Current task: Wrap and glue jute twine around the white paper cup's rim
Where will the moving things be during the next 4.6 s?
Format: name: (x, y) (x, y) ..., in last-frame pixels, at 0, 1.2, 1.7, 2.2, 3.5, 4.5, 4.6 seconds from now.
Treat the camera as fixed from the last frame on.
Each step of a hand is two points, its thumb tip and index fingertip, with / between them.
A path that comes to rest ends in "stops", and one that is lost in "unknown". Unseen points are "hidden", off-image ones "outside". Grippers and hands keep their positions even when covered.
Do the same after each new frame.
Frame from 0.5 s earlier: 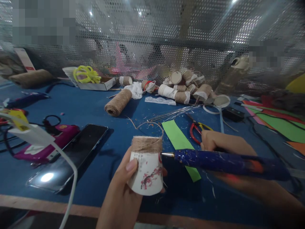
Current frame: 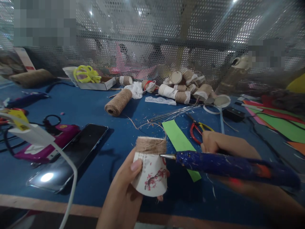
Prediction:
white paper cup wrapped with twine: (150, 167) (150, 165) (146, 164) (146, 164) (145, 164) (163, 170) (163, 170)
blue hot glue gun: (228, 166) (228, 166) (225, 164) (225, 164) (193, 137) (185, 135) (185, 135)
left hand: (144, 154)/(153, 155) (144, 155)/(147, 135) (143, 160)/(145, 140) (139, 154)/(149, 156) (136, 153)/(150, 147) (169, 173)/(157, 144) (168, 174)/(157, 145)
right hand: (198, 163)/(219, 165) (198, 163)/(218, 164) (198, 158)/(220, 164) (199, 160)/(219, 164) (195, 139)/(189, 132) (192, 158)/(189, 160) (193, 159)/(192, 165)

